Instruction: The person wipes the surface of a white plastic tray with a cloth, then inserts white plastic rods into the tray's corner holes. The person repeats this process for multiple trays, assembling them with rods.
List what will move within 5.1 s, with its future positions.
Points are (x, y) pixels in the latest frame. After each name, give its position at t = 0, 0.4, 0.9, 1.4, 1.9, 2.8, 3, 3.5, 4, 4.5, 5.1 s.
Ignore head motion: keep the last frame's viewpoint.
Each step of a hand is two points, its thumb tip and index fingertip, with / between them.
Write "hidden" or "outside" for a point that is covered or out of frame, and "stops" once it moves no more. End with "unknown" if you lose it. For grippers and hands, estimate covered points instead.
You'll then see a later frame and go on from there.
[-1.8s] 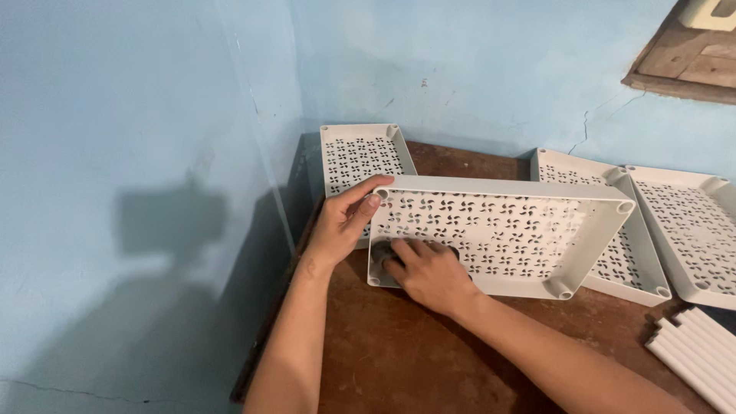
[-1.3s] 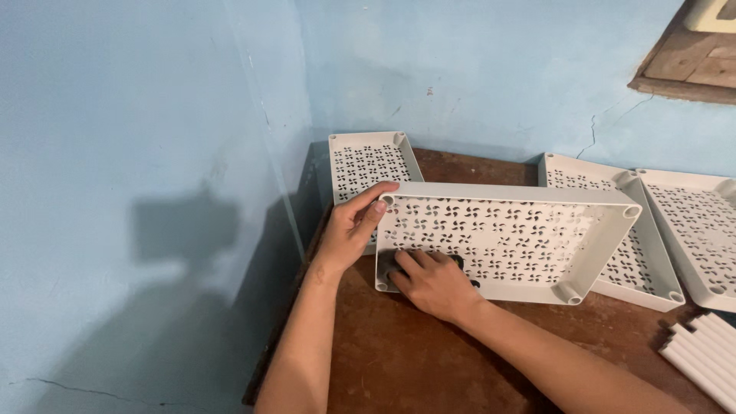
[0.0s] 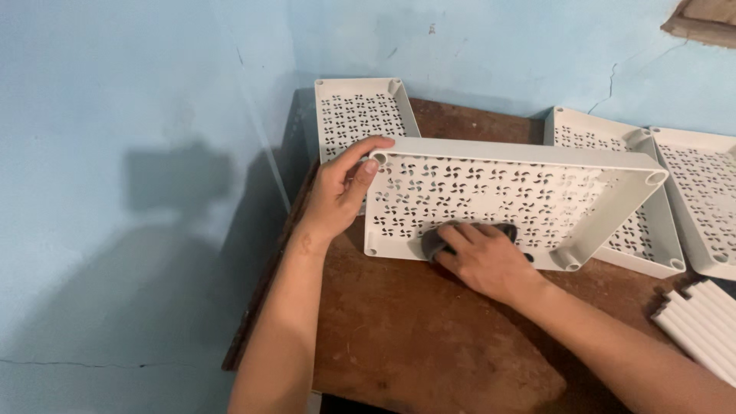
white perforated plastic tray: (504, 202) (502, 204) (503, 200) (508, 212) (495, 213) (488, 290) (494, 301) (505, 306) (497, 301) stops
gray and yellow cloth: (451, 241) (411, 238) (483, 244) (447, 239) (489, 248) (530, 277) (528, 313) (537, 281) (560, 261) (592, 275) (564, 263)
left hand: (377, 163)/(389, 149) (379, 162)/(386, 145) (377, 162)/(386, 145) (382, 173)/(400, 158) (381, 167)/(403, 152) (421, 205)/(418, 204) (437, 215)/(431, 213) (492, 348)/(506, 266) (481, 353)/(498, 262) stops
right hand: (462, 261)/(445, 251) (412, 260)/(405, 252) (491, 263)/(474, 253) (450, 257)/(439, 250) (493, 264)/(478, 252) (532, 311)/(525, 284) (540, 343)/(528, 316) (543, 316)/(534, 283) (566, 288)/(556, 264) (590, 288)/(585, 274) (574, 279)/(568, 269)

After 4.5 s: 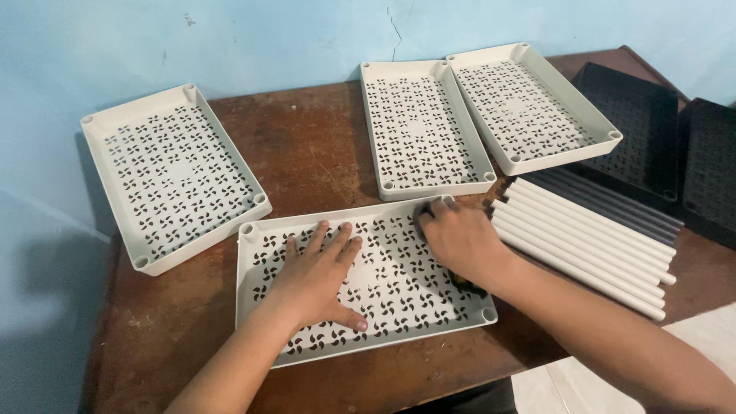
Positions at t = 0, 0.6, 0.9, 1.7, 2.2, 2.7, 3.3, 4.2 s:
white perforated plastic tray: (362, 277) (363, 280) (365, 279) (360, 272) (360, 267) (349, 270) (351, 271) (361, 271)
gray and yellow cloth: (435, 219) (412, 216) (345, 223) (370, 242) (417, 207) (438, 258) (451, 263) (436, 230)
left hand: (360, 338)/(354, 240) (359, 339)/(352, 244) (357, 336)/(356, 261) (351, 332)/(356, 262) (363, 323)/(376, 250) (405, 319)/(403, 225) (407, 322)/(404, 229) (407, 321)/(407, 230)
right hand: (436, 231)/(430, 219) (423, 227)/(417, 220) (357, 235)/(349, 225) (393, 258)/(382, 246) (431, 219)/(428, 214) (454, 279)/(452, 273) (463, 277)/(450, 262) (459, 243)/(443, 232)

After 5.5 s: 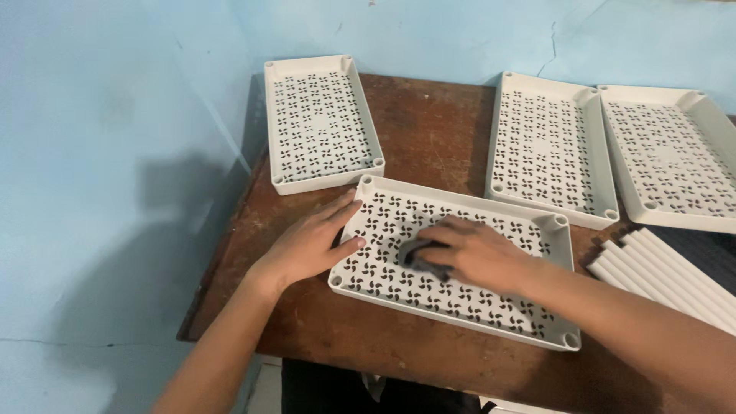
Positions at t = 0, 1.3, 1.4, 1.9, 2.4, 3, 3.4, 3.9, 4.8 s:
white perforated plastic tray: (455, 260) (453, 250) (451, 247) (447, 251) (447, 251) (451, 250) (461, 249) (480, 269) (462, 244)
gray and yellow cloth: (423, 255) (378, 197) (365, 230) (371, 203) (471, 230) (493, 290) (491, 248) (545, 279) (495, 302)
left hand: (361, 242)/(357, 198) (343, 229)/(351, 197) (341, 229)/(349, 198) (342, 232)/(349, 200) (357, 248)/(364, 222) (394, 260)/(402, 226) (427, 333)/(446, 288) (414, 313)/(431, 306) (390, 228)/(397, 224)
right hand: (446, 268)/(417, 255) (384, 220)/(378, 204) (372, 251)/(368, 234) (381, 224)/(377, 207) (481, 250)/(469, 234) (508, 308)/(493, 300) (493, 272)/(488, 252) (538, 292)/(532, 265) (477, 309)/(466, 269)

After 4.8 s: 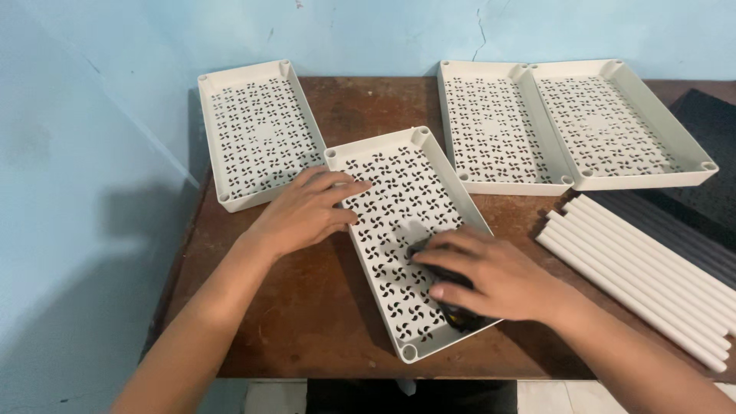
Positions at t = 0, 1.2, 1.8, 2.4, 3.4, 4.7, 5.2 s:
white perforated plastic tray: (412, 236) (369, 168) (381, 146) (386, 140) (369, 140) stops
white perforated plastic tray: (262, 132) (234, 142) (257, 153) (248, 155) stops
gray and yellow cloth: (451, 287) (350, 212) (360, 175) (473, 176) (486, 221) stops
white plastic rod: (629, 304) (629, 304) (629, 304) (629, 304) (596, 282) (408, 92) (338, 102)
left hand: (345, 229)/(351, 223) (223, 227)/(243, 205) (306, 241)/(316, 224) (359, 220)/(388, 201) (548, 256)/(564, 252) (419, 139)/(426, 88) (334, 166)/(328, 128)
right hand: (434, 297)/(420, 259) (329, 255)/(337, 236) (371, 198)/(366, 187) (470, 201)/(466, 183) (615, 316)/(615, 295) (422, 177)/(413, 174) (336, 187)/(334, 171)

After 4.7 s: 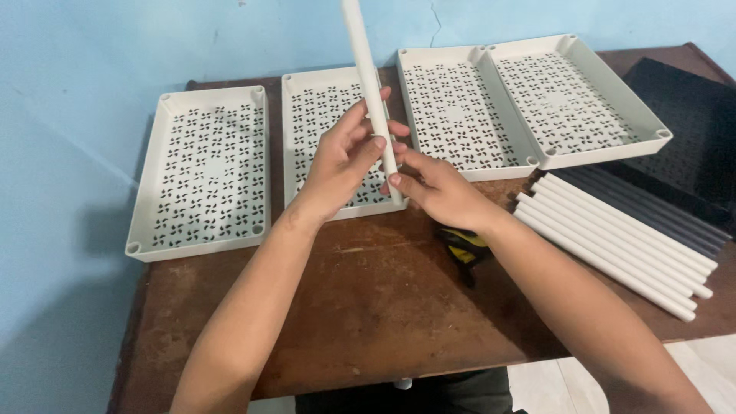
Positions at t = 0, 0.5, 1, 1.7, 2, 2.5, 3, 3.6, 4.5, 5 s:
white plastic rod: (371, 98) (304, 113) (280, 128) (285, 124) (287, 129) (290, 137) (275, 148) stops
left hand: (386, 143)/(388, 93) (307, 177)/(297, 139) (294, 187)/(279, 154) (286, 179)/(282, 151) (297, 183)/(289, 164) (301, 188)/(291, 178) (290, 160)/(294, 132) (297, 159)/(293, 145) (293, 171)/(301, 151) (291, 122)/(306, 167)
right hand: (395, 180)/(387, 178) (312, 197)/(308, 181) (302, 203)/(296, 189) (298, 204)/(302, 189) (299, 207)/(295, 191) (300, 206)/(299, 194) (300, 218)/(298, 210) (299, 210)/(302, 194) (340, 229)/(338, 219) (338, 227)/(338, 222)

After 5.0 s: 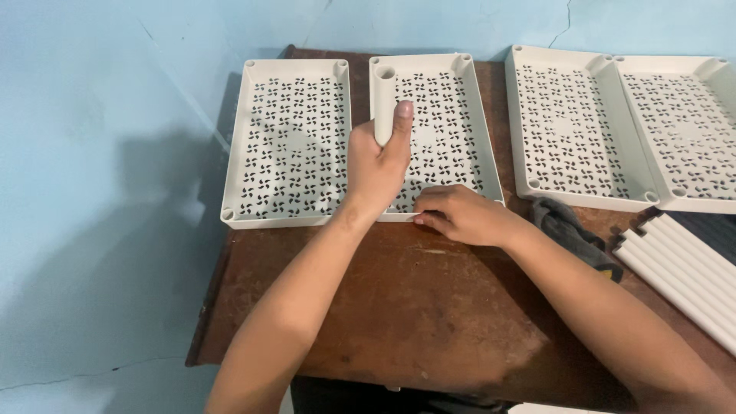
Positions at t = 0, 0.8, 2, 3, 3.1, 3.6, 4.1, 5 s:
white perforated plastic tray: (430, 135) (430, 139) (428, 131) (430, 134) (430, 135) (445, 140) (434, 137) (445, 146)
white plastic rod: (384, 132) (381, 146) (385, 144) (387, 144) (386, 142) (394, 145) (389, 152) (392, 144)
left hand: (406, 105)/(406, 156) (417, 96)/(403, 136) (401, 137)/(401, 173) (391, 186)/(385, 174) (393, 184)/(385, 172) (393, 192)/(392, 155) (392, 187)/(396, 173) (435, 150)/(409, 163)
right hand: (417, 223)/(417, 218) (417, 227)/(422, 224) (409, 224)/(412, 215) (436, 222)/(434, 214) (434, 222)/(432, 216) (415, 193)/(413, 162) (434, 225)/(432, 218) (433, 235)/(429, 226)

